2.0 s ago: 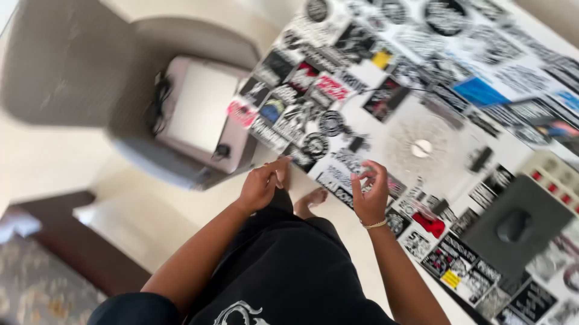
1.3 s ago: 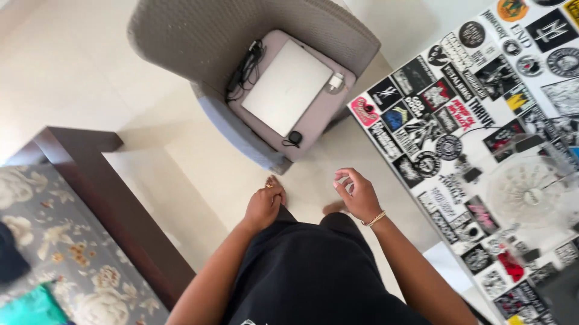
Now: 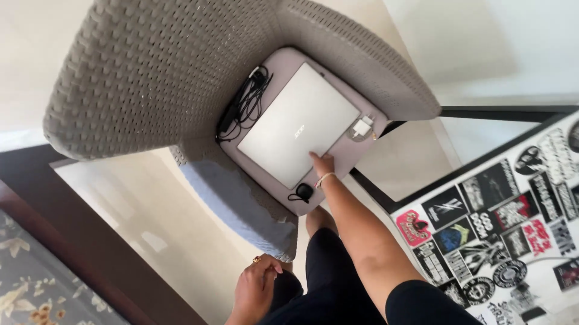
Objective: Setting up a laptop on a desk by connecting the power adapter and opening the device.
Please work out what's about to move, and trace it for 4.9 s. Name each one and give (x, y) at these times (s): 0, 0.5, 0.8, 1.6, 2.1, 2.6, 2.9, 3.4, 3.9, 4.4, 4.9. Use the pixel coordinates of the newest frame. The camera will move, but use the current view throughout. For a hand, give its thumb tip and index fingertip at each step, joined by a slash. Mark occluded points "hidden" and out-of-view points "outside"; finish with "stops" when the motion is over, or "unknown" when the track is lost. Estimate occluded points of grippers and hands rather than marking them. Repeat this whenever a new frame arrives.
silver Acer laptop: (299, 125) (298, 129) (302, 139) outside outside outside outside outside outside outside outside
left hand: (266, 272)/(278, 273) (255, 280)/(266, 281) (250, 298)/(261, 297) outside outside outside outside outside outside outside outside
right hand: (310, 151)/(315, 160) (306, 147)/(326, 150) (311, 151)/(323, 164) outside outside outside outside outside outside outside outside

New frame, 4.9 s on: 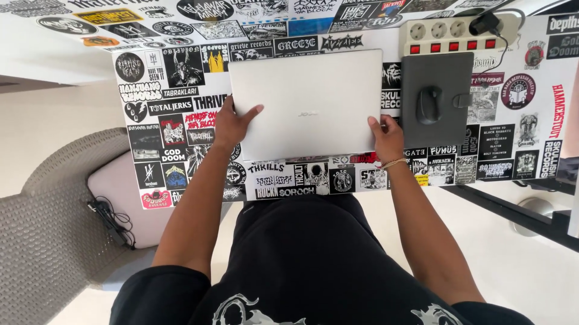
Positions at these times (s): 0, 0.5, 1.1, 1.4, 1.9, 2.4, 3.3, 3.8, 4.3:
silver Acer laptop: (306, 106) (307, 105) (305, 104) (304, 105) (304, 108) (304, 109) (301, 93) stops
left hand: (263, 106)/(242, 105) (259, 107)/(239, 105) (253, 107)/(236, 99) (249, 109)/(236, 102) (251, 110)/(237, 103) (249, 110)/(234, 102) (211, 265)/(197, 258) (192, 319)/(185, 312) outside
right hand: (371, 118)/(372, 121) (373, 108)/(375, 111) (372, 108)/(375, 109) (372, 109)/(375, 111) (372, 111)/(375, 112) (373, 111)/(378, 109) (236, 199)/(224, 176) (158, 315)/(138, 305) (111, 300)/(99, 293)

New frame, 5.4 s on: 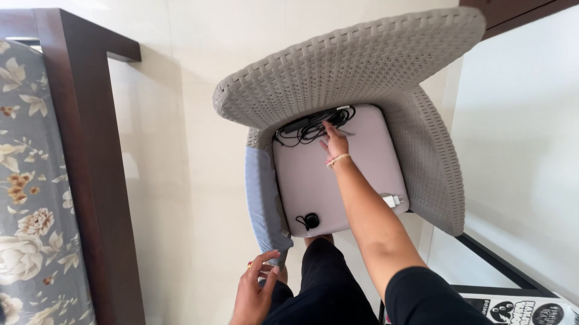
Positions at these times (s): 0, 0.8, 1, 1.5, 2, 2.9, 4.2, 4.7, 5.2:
black power adapter with cable: (313, 125) (327, 255) (319, 303) outside outside outside outside outside outside
left hand: (276, 269)/(279, 255) outside/(323, 243) outside/(327, 299) outside outside outside outside outside outside
right hand: (329, 127)/(325, 122) outside/(346, 318) outside outside outside outside outside outside outside

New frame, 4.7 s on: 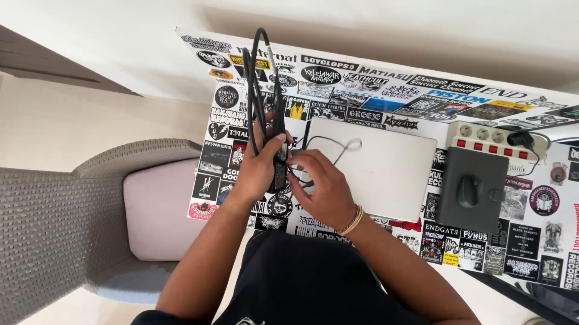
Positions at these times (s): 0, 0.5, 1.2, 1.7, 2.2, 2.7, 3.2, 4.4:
black power adapter with cable: (277, 158) (275, 161) (269, 144) (279, 139) (208, 117) (325, 144) (353, 181) (409, 129)
left hand: (279, 137)/(276, 114) (278, 137)/(276, 119) (281, 145)/(270, 123) (281, 149)/(281, 124) (212, 110)/(200, 103) (338, 149)/(335, 147) (383, 164)/(388, 160) (394, 127)/(380, 132)
right hand: (290, 175)/(287, 159) (294, 168)/(295, 159) (368, 159)/(359, 157) (446, 149)/(436, 143) (483, 159)/(471, 162) (407, 175)/(396, 176) (354, 191)/(354, 191) (446, 165)/(460, 136)

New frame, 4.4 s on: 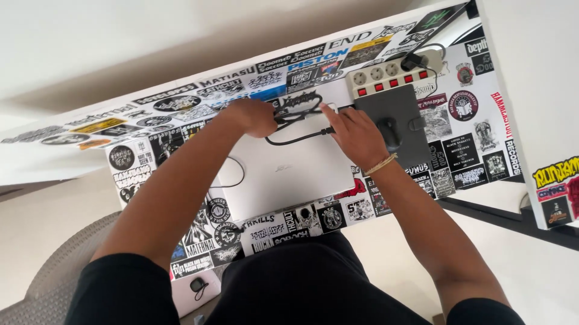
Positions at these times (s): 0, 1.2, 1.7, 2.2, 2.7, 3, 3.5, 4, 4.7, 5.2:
black power adapter with cable: (282, 117) (301, 96) (299, 99) (305, 97) (312, 93) (312, 92) (313, 94) (317, 93) (282, 101) (282, 101)
left hand: (269, 121)/(261, 131) (309, 84)/(296, 87) (287, 101)/(288, 96) (298, 96)/(310, 92) (319, 96)/(319, 100) (321, 93)/(320, 97) (319, 94)/(319, 98) (320, 95)/(318, 101) (260, 106)/(259, 106) (195, 185)/(191, 166)
right hand: (337, 132)/(324, 104) (339, 78)/(340, 76) (342, 92)/(353, 80) (368, 87)/(368, 77) (382, 71)/(379, 64) (384, 67)/(381, 62) (377, 72)/(376, 67) (377, 83)/(374, 70) (382, 81)/(378, 63) (267, 139)/(257, 126)

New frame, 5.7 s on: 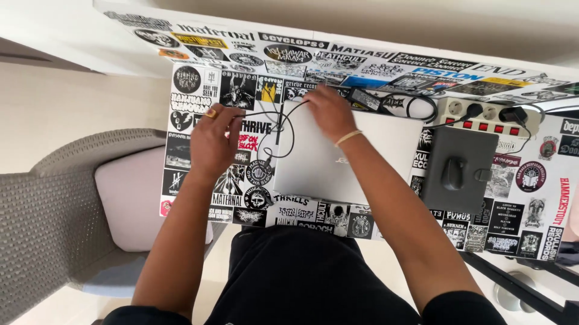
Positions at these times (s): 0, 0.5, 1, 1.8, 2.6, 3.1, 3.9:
black power adapter with cable: (364, 99) (369, 101) (369, 101) (389, 102) (363, 103) (363, 102) (359, 100)
left hand: (239, 117)/(242, 115) (224, 100)/(240, 87) (278, 72)/(311, 60) (366, 109)/(412, 90) (334, 101)/(341, 96) (320, 92)/(314, 88) (273, 105)/(277, 102)
right hand: (309, 104)/(304, 100) (409, 98)/(406, 98) (438, 121)/(438, 101) (375, 105)/(369, 106) (455, 119)/(453, 117) (416, 115)/(419, 100) (341, 99)/(342, 93)

